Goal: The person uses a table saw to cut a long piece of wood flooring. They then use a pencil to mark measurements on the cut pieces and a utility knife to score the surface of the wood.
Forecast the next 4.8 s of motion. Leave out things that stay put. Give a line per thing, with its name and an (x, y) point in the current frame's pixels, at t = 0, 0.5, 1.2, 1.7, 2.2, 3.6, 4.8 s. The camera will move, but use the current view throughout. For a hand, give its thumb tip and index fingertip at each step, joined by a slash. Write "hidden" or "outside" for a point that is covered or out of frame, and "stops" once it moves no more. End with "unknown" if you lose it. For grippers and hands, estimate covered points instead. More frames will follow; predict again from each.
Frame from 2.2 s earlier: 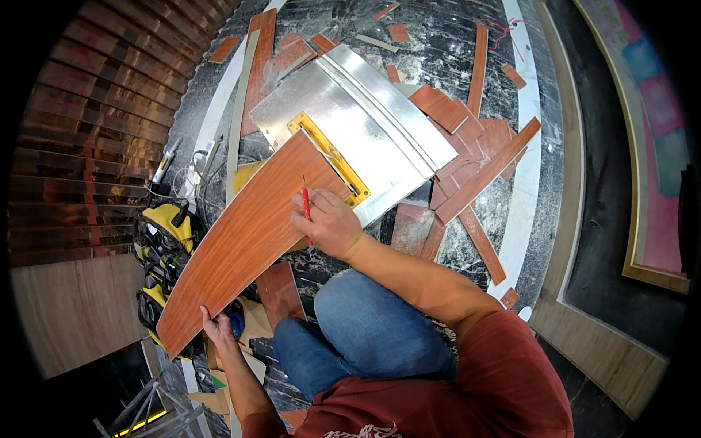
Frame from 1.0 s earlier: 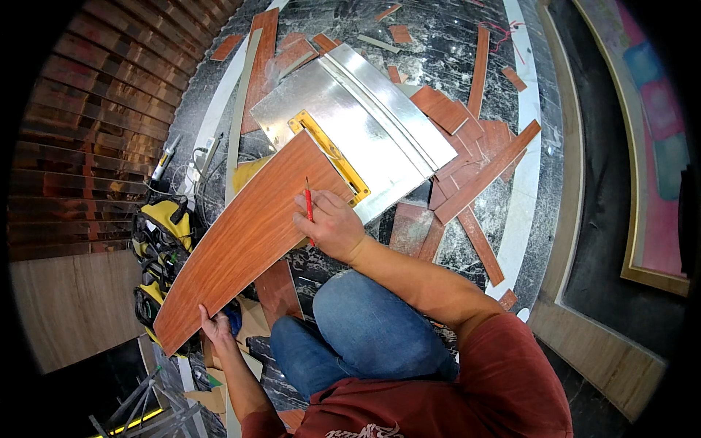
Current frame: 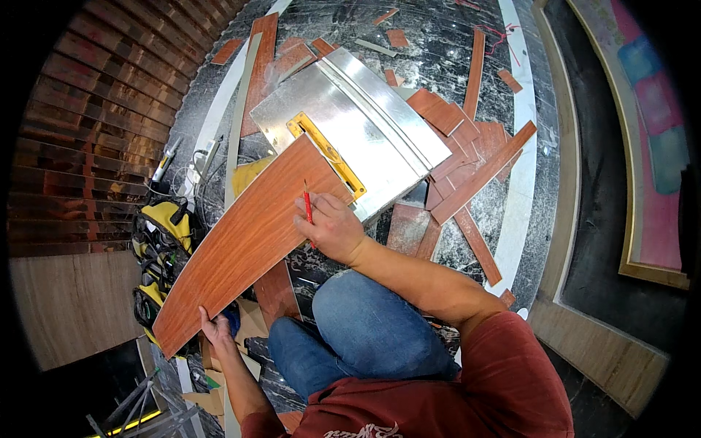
reddish wood-grain floor plank: (243, 235) (244, 237) (244, 237) (244, 237) (244, 236) (241, 265) (187, 271)
reddish floor plank with grey backing: hidden hidden hidden hidden hidden (205, 434) (240, 398)
left hand: (199, 307)/(201, 300) (199, 307)/(201, 300) (200, 308)/(201, 302) (200, 309)/(203, 302) (200, 309)/(202, 302) (201, 360)/(197, 344) (264, 375)/(266, 375)
right hand: (308, 228)/(302, 218) (309, 229)/(304, 219) (310, 232)/(304, 221) (310, 233)/(305, 222) (311, 234)/(305, 221) (364, 188)/(365, 161) (210, 201)/(215, 190)

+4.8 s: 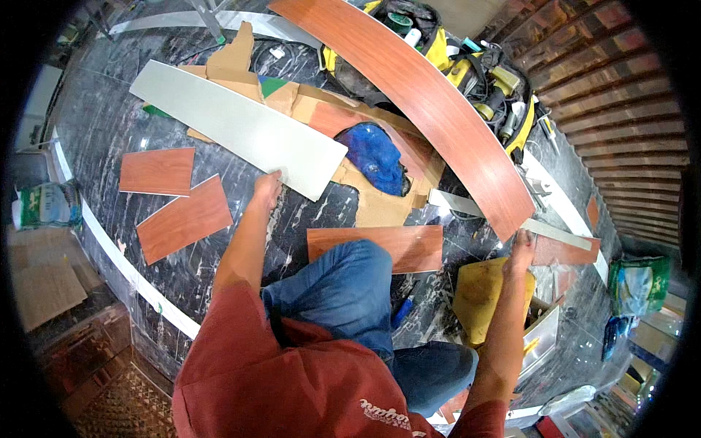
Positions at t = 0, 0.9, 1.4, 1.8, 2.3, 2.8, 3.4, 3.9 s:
reddish wood-grain floor plank: (429, 96) (402, 94) stops
reddish floor plank with grey backing: (241, 125) (235, 126) (253, 205) (332, 278) (506, 278) (527, 258) (524, 255) (521, 256)
red pencil: hidden (425, 255) (431, 295) (489, 398) (539, 375) (538, 333) (531, 329) (531, 327)
left hand: (279, 173)/(279, 174) (257, 160)/(263, 165) (298, 284)/(310, 268) (267, 147)/(275, 138) (356, 152)/(369, 139) (439, 125)/(443, 123) (458, 127)/(457, 130) (459, 128)/(456, 131)
right hand: (524, 231)/(525, 229) (404, 256)/(421, 236) (407, 303)/(404, 293) (460, 404)/(466, 400) (526, 359)/(544, 360) (526, 334)/(533, 333) (527, 328)/(530, 329) (527, 327)/(529, 328)

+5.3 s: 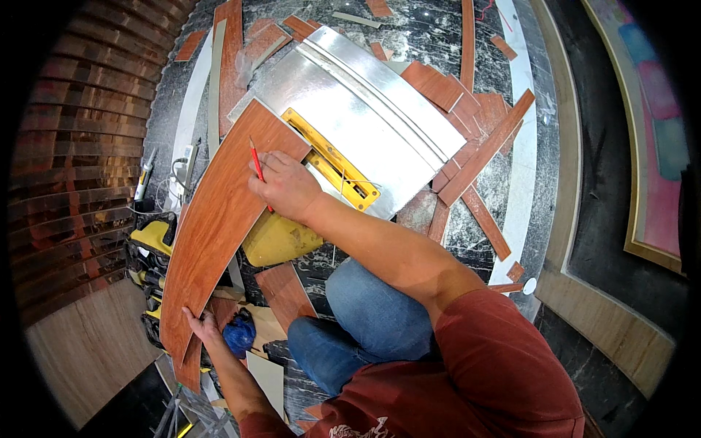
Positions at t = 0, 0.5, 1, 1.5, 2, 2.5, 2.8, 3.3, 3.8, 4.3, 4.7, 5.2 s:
reddish floor plank with grey backing: (219, 210) (219, 210) (220, 211) (221, 211) (221, 213) (220, 214) (221, 215) (223, 219) (225, 223) (226, 227) (227, 225) (224, 221)
red pencil: (260, 172) (260, 172) (260, 173) (262, 174) (264, 176) (265, 176) (266, 178) (269, 183) (272, 185) (276, 192) (277, 191) (272, 184)
right hand: (261, 188)/(262, 182) (262, 189)/(264, 183) (264, 190)/(265, 184) (265, 191)/(266, 185) (267, 192)/(268, 186) (268, 193)/(268, 186) (269, 194)/(268, 188) (272, 198)/(271, 191) (275, 202)/(274, 195) (279, 206)/(277, 199) (279, 205)/(277, 198) (275, 201)/(275, 195)

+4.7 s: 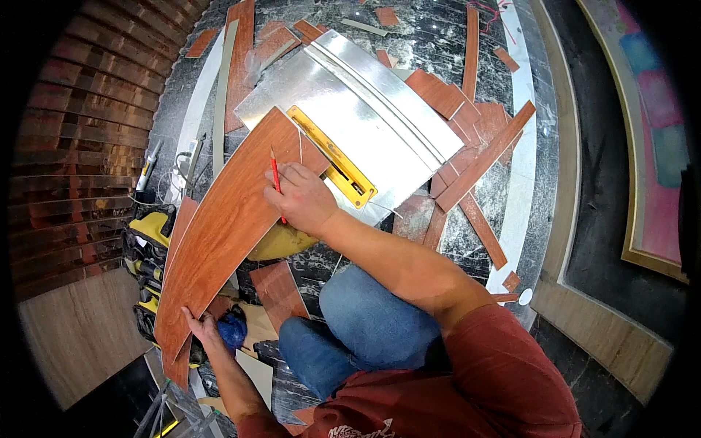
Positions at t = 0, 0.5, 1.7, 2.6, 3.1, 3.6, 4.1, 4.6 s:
reddish floor plank with grey backing: (226, 219) (224, 214) (226, 219) (228, 222) (229, 224) (231, 228) (232, 230) (224, 235)
red pencil: (277, 184) (273, 177) (278, 185) (279, 187) (283, 190) (286, 196) (289, 199) (433, 151)
left hand: (182, 308)/(186, 301) (180, 304)/(185, 301) (182, 309)/(186, 303) (184, 310)/(188, 304) (184, 312)/(190, 306) (187, 317)/(192, 307) (186, 320)/(191, 310) (178, 333)/(182, 322)
right hand: (278, 199)/(277, 191) (274, 194)/(275, 188) (279, 199)/(279, 193) (281, 202)/(279, 195) (283, 206)/(281, 197) (286, 211)/(287, 203) (291, 215)/(287, 205) (419, 151)/(414, 146)

